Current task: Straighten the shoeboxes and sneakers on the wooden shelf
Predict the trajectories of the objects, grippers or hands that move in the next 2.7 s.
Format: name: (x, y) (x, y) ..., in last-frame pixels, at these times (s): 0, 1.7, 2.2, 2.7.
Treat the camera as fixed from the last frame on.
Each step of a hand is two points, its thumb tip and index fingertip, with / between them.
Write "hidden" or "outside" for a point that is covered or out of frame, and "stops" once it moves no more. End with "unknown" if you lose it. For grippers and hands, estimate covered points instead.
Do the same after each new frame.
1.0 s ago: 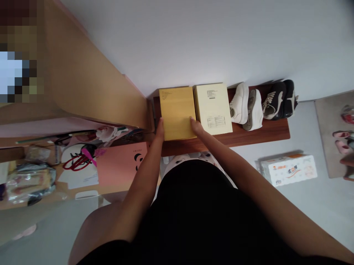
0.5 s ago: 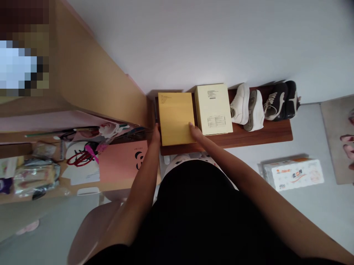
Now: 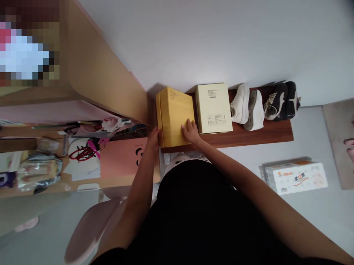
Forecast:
left hand: (161, 129)/(162, 126) (165, 127)/(161, 122) (168, 125)/(163, 120) (167, 122)/(160, 118)
right hand: (180, 126)/(188, 121) (186, 126)/(187, 122) (189, 125)/(192, 119) (190, 123)/(196, 112)

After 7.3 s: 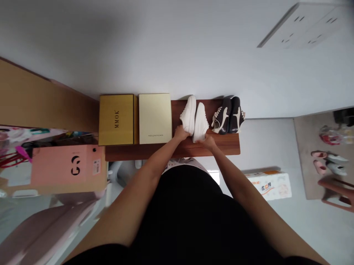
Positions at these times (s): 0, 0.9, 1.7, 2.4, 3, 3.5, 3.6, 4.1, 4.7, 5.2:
mustard yellow shoebox: (117, 119) (117, 119) (117, 119) (117, 119) (117, 119) (117, 119) (117, 119) (113, 121) (121, 126) (127, 121)
cream shoebox: (155, 118) (155, 118) (155, 118) (155, 118) (155, 118) (155, 118) (155, 118) (157, 121) (164, 128) (164, 119)
white sneaker: (201, 122) (200, 113) (200, 117) stops
left hand: (191, 135)/(184, 128) (191, 131)/(189, 128) (221, 134)/(217, 127) (225, 127)/(225, 127) (212, 128)/(212, 129) (152, 153)/(151, 157) (135, 148)/(136, 153) (100, 140)/(98, 140) (127, 157)/(132, 155) (132, 152)/(140, 146)
right hand: (198, 142)/(201, 138) (197, 134)/(197, 130) (229, 130)/(234, 130) (232, 130)/(233, 127) (231, 129)/(232, 127) (185, 150)/(185, 148) (174, 149)/(175, 148) (165, 136)/(170, 136) (149, 154)/(149, 154) (157, 152)/(154, 145)

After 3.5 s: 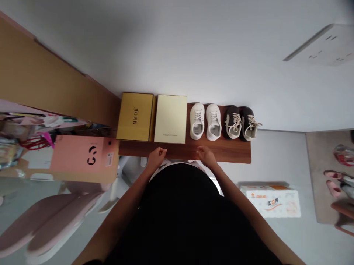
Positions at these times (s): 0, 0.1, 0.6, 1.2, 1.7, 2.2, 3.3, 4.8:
mustard yellow shoebox: (136, 116) (136, 116) (133, 117) (138, 123) (143, 119) (139, 117) stops
cream shoebox: (171, 119) (171, 119) (173, 122) (179, 128) (178, 121) (174, 119) stops
left hand: (165, 151)/(164, 155) (149, 145)/(149, 150) (119, 134)/(118, 133) (141, 152)/(144, 151) (144, 149)/(152, 144) (145, 150)/(148, 144) (198, 130)/(200, 132) (236, 136)/(238, 136)
right hand: (197, 152)/(197, 150) (187, 150)/(187, 150) (181, 137)/(184, 137) (162, 152)/(162, 153) (168, 151)/(165, 145) (185, 151)/(183, 148) (225, 131)/(222, 137) (251, 134)/(249, 135)

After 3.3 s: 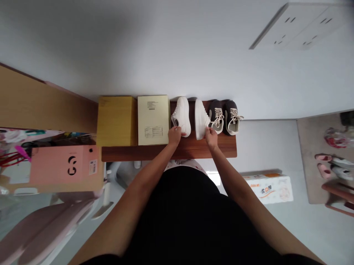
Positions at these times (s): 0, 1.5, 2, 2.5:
black sneaker with cream laces: (216, 116) (215, 115) (217, 121) (220, 125)
left hand: (179, 129)/(182, 131) (220, 131)/(221, 132) (215, 131)/(215, 132) unknown
right hand: (207, 128)/(205, 134) (235, 128)/(234, 129) unknown

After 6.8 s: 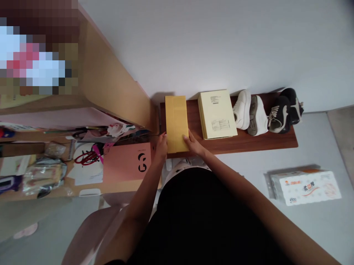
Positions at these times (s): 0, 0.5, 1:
mustard yellow shoebox: (177, 124) (185, 122) (178, 122)
left hand: (166, 135)/(168, 133) (172, 133)/(175, 134) (166, 136)/(164, 133)
right hand: (183, 135)/(185, 128) (197, 135)/(200, 127) (187, 132)/(190, 127)

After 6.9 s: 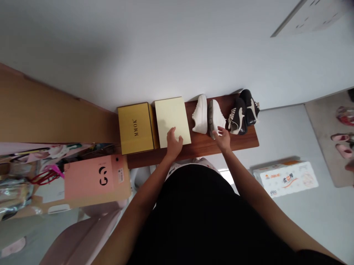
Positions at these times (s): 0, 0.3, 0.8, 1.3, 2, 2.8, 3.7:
black sneaker with cream laces: (237, 117) (237, 117) (237, 117) (237, 117) (237, 117) (237, 115) (231, 108)
left hand: (179, 138)/(175, 128) (201, 133)/(192, 122) (206, 130)/(203, 126) (209, 130)/(207, 126) (206, 129)/(207, 127) (237, 134)/(234, 128) (238, 124)/(238, 121)

